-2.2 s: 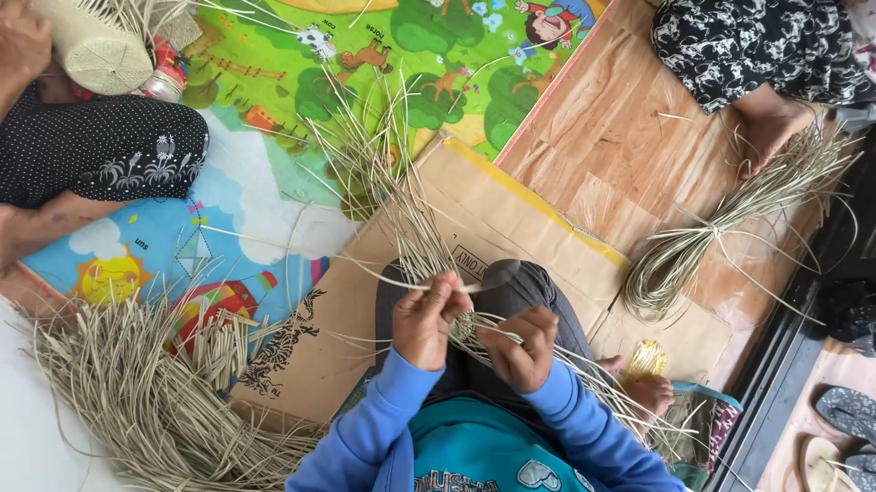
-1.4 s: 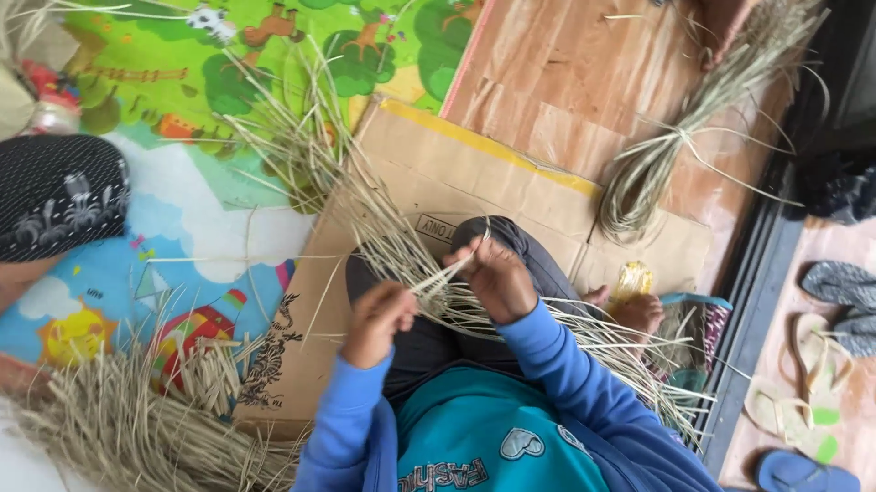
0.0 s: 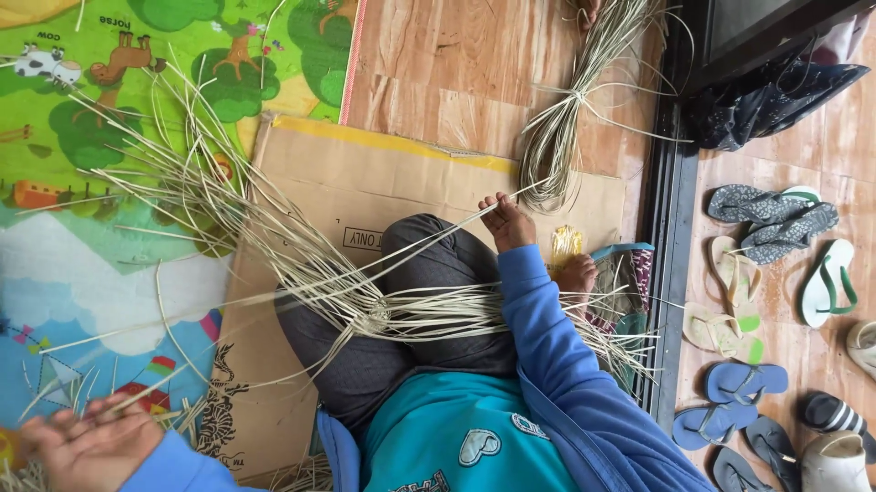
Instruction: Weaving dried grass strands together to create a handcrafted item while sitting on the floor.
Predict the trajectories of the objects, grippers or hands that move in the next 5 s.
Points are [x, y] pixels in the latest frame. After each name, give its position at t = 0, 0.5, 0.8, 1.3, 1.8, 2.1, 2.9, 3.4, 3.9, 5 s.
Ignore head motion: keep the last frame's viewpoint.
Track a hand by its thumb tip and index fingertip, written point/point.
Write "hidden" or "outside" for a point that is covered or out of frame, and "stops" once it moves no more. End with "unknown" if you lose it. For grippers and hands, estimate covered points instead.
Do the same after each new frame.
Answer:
partly woven grass piece with long loose ends: [370, 316] [370, 316] [370, 316] [370, 316] [353, 315] [357, 310] [366, 309] [362, 313] [386, 304] [368, 311]
long dried grass strand: [315, 303] [365, 304] [352, 308] [229, 360] [343, 322] [353, 306] [362, 306] [358, 311] [392, 242] [398, 281]
left hand: [21, 431]/[36, 418] [363, 307]/[375, 306] [338, 316]/[341, 316] outside [317, 317]/[315, 315] [352, 311]/[352, 310] [363, 313]/[364, 310] stops
right hand: [507, 202]/[500, 195] [380, 309]/[370, 300] [365, 305]/[361, 302] [386, 253]/[386, 256] [355, 303]/[353, 301] [355, 304]/[354, 301] [369, 307]/[365, 306] [356, 318]/[344, 325] [402, 271]/[375, 238] [358, 316]/[357, 321]

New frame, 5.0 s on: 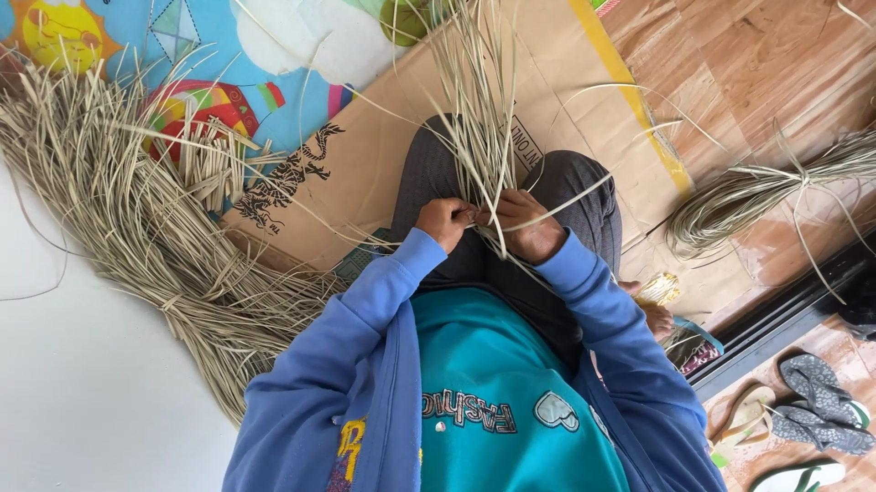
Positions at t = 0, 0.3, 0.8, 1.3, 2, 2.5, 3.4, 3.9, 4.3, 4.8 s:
partly woven grass piece with long loose ends: [485, 219] [484, 216] [483, 220] [484, 218] [488, 223] [505, 218] [516, 227] [516, 237] stops
long dried grass strand: [534, 221] [510, 195] [493, 255] [492, 259] [497, 268] [502, 260] hidden hidden hidden hidden
left hand: [469, 215]/[472, 213] [472, 220]/[474, 217] [473, 220]/[473, 212] [477, 220]/[474, 215] [479, 220]/[476, 220] [489, 206]/[484, 217] [499, 224]/[493, 222] [488, 230]/[483, 229] [500, 243]/[488, 237] [494, 243]/[483, 238]
right hand: [486, 221]/[482, 223] [484, 207]/[480, 206] [486, 221]/[487, 223] [479, 202]/[490, 202] [491, 233]/[488, 230] [513, 264]/[503, 258] [560, 275]/[578, 237] [537, 265]/[533, 246] [532, 269]/[529, 251] [538, 234]/[540, 230]

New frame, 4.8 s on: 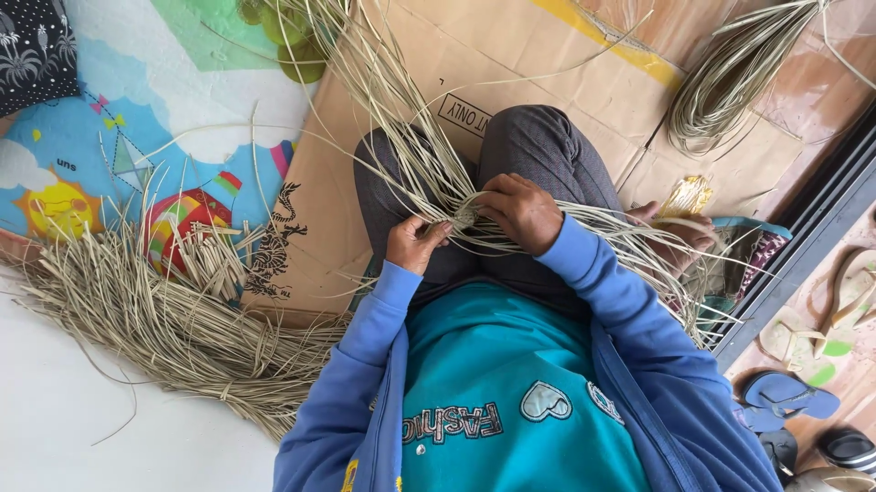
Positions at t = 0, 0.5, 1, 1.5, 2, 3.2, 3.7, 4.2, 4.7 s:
partly woven grass piece with long loose ends: [465, 216] [459, 220] [433, 221] [435, 219] [426, 229] [442, 235] stops
left hand: [454, 228]/[445, 226] [450, 223]/[444, 221] [356, 117]/[354, 124] [421, 217]/[415, 217] [424, 217]/[423, 214] [361, 216]/[364, 220] [348, 212]/[352, 216] stops
right hand: [476, 209]/[478, 204] [462, 262]/[468, 186] [481, 226]/[460, 190] [477, 222]/[460, 186] [447, 247]/[437, 193] [622, 196]/[623, 190] [627, 166]/[642, 158] [629, 154]/[630, 153] [631, 155]/[630, 154]

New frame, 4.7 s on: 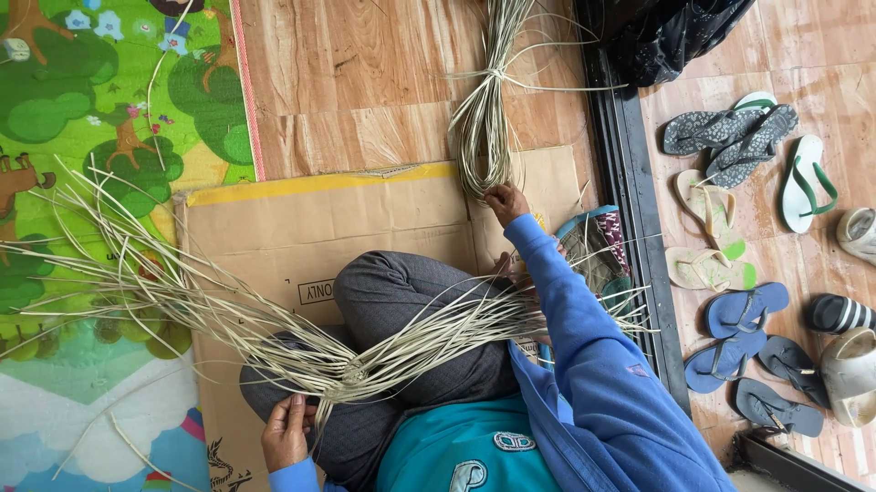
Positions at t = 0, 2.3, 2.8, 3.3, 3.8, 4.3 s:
partly woven grass piece with long loose ends: [350, 374] [371, 359] stops
long dried grass strand: hidden [285, 346] [300, 354] [293, 325] [328, 316] [318, 335]
left hand: [297, 398]/[306, 398] [305, 416]/[309, 410] [292, 398]/[293, 398] unknown
right hand: [485, 196]/[485, 195] [348, 408]/[316, 393] [331, 397]/[333, 395] [423, 203]/[414, 203] [410, 223]/[406, 208] [358, 354]/[344, 348]

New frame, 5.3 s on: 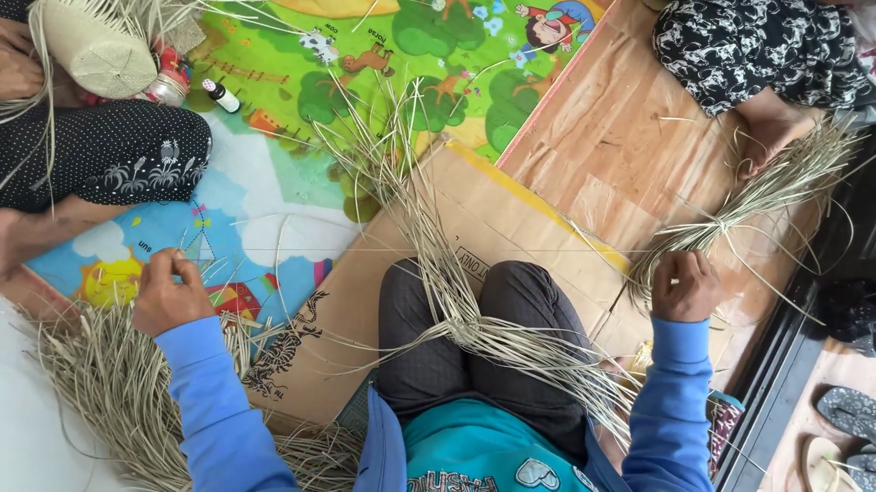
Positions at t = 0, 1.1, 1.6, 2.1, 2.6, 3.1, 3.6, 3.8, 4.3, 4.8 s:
long dried grass strand: [424, 250] [506, 278] [486, 285] [504, 294] [465, 265] [423, 269] [424, 275] [435, 272] [492, 277] [494, 279]
left hand: [173, 259]/[179, 258] [444, 306]/[450, 292] [460, 279]/[457, 283] [494, 298]/[501, 308] [354, 260]/[366, 273] [221, 249]/[222, 266] [221, 265]/[221, 276] [252, 268]/[255, 269] [308, 272]/[315, 262] [457, 314]/[462, 311]
right hand: [670, 258]/[667, 264] [558, 275]/[553, 285] [483, 305]/[481, 297] [507, 294]/[484, 292] [580, 258]/[573, 251] [592, 272]/[587, 265] [612, 275]/[609, 267] [637, 277]/[636, 271] [709, 290]/[707, 286] [559, 293]/[569, 280]

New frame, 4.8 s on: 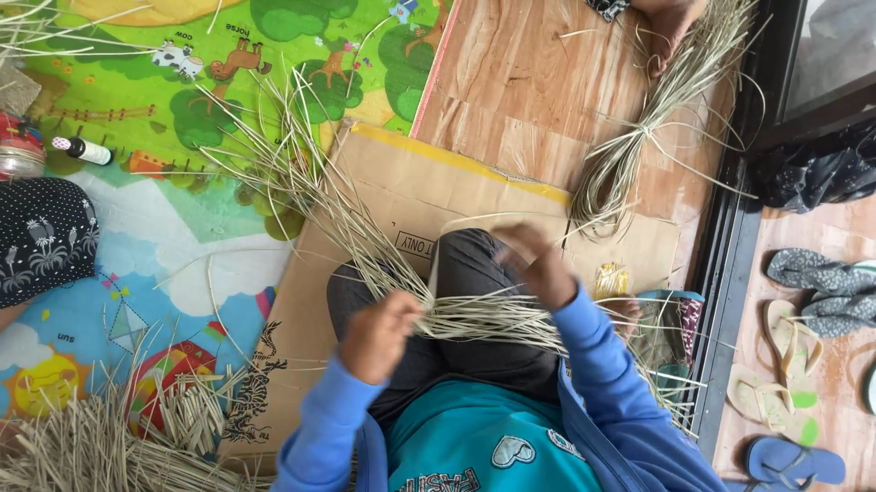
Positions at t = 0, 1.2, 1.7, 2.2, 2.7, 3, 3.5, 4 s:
long dried grass strand: [438, 267] [385, 277] [334, 334] [409, 306] stops
left hand: [408, 313]/[412, 309] [311, 272]/[305, 264] [172, 423]/[124, 383] [411, 308]/[410, 309] [417, 313]/[418, 312] stops
right hand: [507, 261]/[513, 245] [457, 278]/[453, 277] [427, 293]/[426, 291] [414, 299]/[418, 297] [418, 303]/[425, 302] [421, 302]/[425, 301] [427, 309]/[416, 304] [411, 289]/[401, 297]

